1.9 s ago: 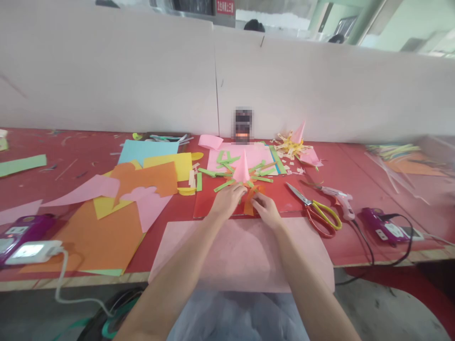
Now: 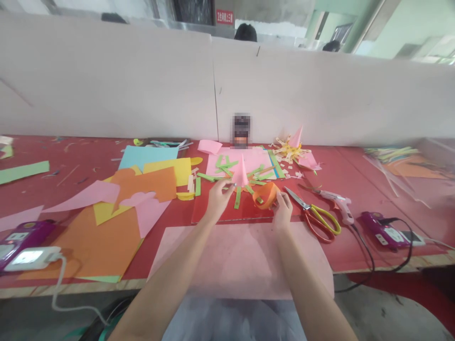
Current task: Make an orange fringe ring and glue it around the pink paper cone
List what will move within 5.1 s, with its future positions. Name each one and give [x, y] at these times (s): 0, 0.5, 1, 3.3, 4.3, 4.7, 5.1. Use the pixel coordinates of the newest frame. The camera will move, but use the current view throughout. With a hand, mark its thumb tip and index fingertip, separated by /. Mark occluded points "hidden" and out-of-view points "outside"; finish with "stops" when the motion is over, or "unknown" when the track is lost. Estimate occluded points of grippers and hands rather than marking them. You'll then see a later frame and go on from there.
orange paper fringe ring: [265, 196] [281, 196] [291, 196] [244, 188] stops
pink paper cone with green strips: [240, 174] [241, 174] [249, 178] [247, 181] stops
pink hot glue gun: [338, 203] [338, 203] [338, 203] hidden [278, 190] [273, 192] [272, 192]
left hand: [235, 185]/[235, 185] [242, 154]/[243, 154] [253, 156]/[251, 156] [241, 194]/[238, 178] [244, 194]/[245, 196] stops
right hand: [279, 192]/[277, 199] [292, 193]/[288, 198] [304, 195]/[298, 199] unknown

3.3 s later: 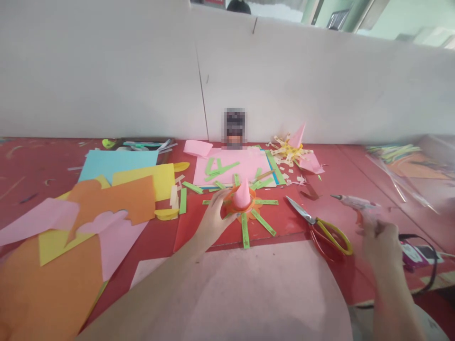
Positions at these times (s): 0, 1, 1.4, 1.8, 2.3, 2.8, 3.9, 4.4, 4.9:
left hand: [236, 212]/[232, 192] [240, 212]/[242, 212] [240, 211]/[241, 211] [240, 211]/[242, 211] [240, 211]/[242, 211] [241, 212]/[242, 212] [248, 211]/[246, 213] stops

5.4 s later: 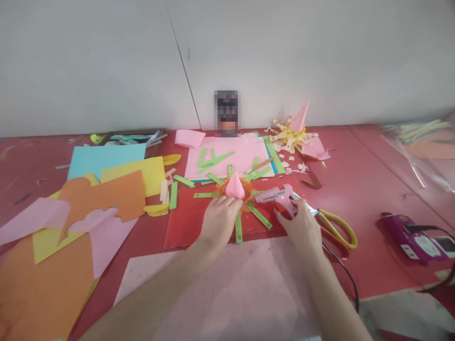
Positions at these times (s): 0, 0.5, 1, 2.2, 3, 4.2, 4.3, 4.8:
pink paper cone with green strips: [235, 187] [235, 185] [227, 176] [234, 187] stops
pink hot glue gun: [279, 196] [292, 191] [302, 188] [279, 197] [269, 200] [275, 198] stops
left hand: [239, 206]/[240, 208] [228, 176]/[228, 168] [224, 158]/[225, 155] [233, 206]/[234, 208] stops
right hand: [280, 212]/[289, 206] [285, 206]/[300, 204] [294, 202]/[308, 206] [276, 212]/[289, 206] [271, 214]/[280, 207] [276, 212]/[286, 206] stops

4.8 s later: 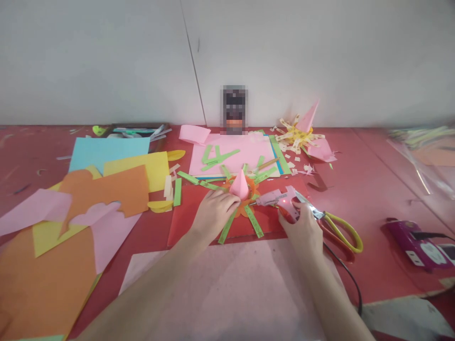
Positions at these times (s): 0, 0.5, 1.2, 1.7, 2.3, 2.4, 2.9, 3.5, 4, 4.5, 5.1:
pink hot glue gun: [281, 199] [281, 198] [290, 196] [294, 194] [303, 192] [304, 192] [296, 193] [278, 199] stops
left hand: [237, 203]/[238, 205] [237, 203]/[238, 206] [242, 204]/[241, 203] [236, 184]/[236, 177] [238, 163]/[237, 160] [235, 161]/[236, 157] [238, 177]/[241, 168] [241, 203]/[243, 204] stops
right hand: [282, 213]/[292, 207] [282, 213]/[293, 207] [287, 210]/[300, 206] [290, 208]/[303, 204] [296, 205]/[310, 205] [297, 205]/[311, 205] [291, 207]/[304, 203] [281, 213]/[291, 207] stops

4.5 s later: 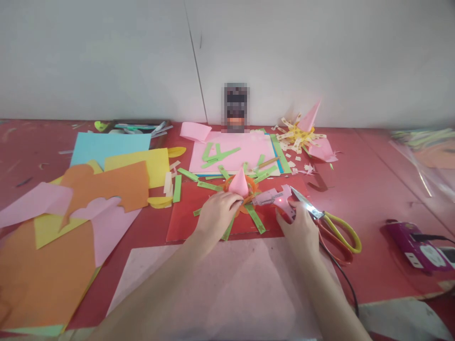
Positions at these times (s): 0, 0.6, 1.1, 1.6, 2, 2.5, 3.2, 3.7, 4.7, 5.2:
pink hot glue gun: [277, 198] [278, 197] [282, 196] [282, 196] [283, 196] [282, 195] [300, 191] [307, 190] [292, 194] [278, 198]
left hand: [238, 203]/[241, 204] [240, 203]/[242, 204] [240, 204]/[243, 206] [242, 204]/[244, 202] [244, 203]/[247, 202] [244, 202]/[247, 203] [240, 173]/[238, 168] [237, 164]/[236, 160] [237, 196]/[239, 195] [241, 203]/[242, 206]
right hand: [279, 212]/[288, 206] [281, 213]/[289, 205] [283, 211]/[292, 205] [283, 210]/[294, 205] [283, 210]/[293, 204] [284, 210]/[293, 204] [293, 205]/[308, 204] [298, 203]/[313, 204] [287, 208]/[301, 204] [278, 213]/[289, 206]

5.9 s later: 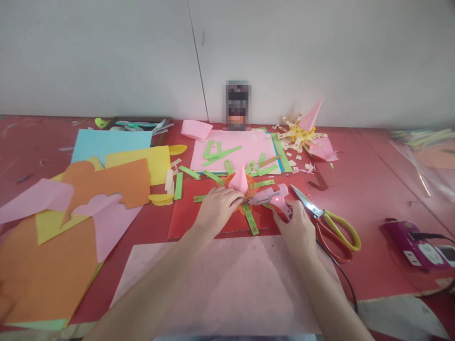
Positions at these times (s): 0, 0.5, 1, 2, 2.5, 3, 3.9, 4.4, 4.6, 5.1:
pink hot glue gun: [274, 196] [274, 196] [277, 196] [288, 194] [287, 194] [288, 194] [297, 190] [295, 190] [286, 193] [274, 196]
left hand: [241, 199]/[242, 202] [241, 199]/[243, 202] [242, 200]/[243, 203] [244, 201]/[246, 203] [245, 201]/[246, 202] [245, 201]/[246, 202] [245, 170]/[246, 164] [233, 177]/[236, 166] [236, 193]/[237, 193] [237, 198]/[238, 199]
right hand: [276, 212]/[285, 206] [279, 212]/[285, 206] [281, 211]/[288, 204] [286, 208]/[298, 203] [287, 208]/[298, 203] [287, 208]/[297, 203] [292, 205]/[305, 200] [291, 206]/[304, 201] [284, 208]/[296, 202] [272, 211]/[285, 205]

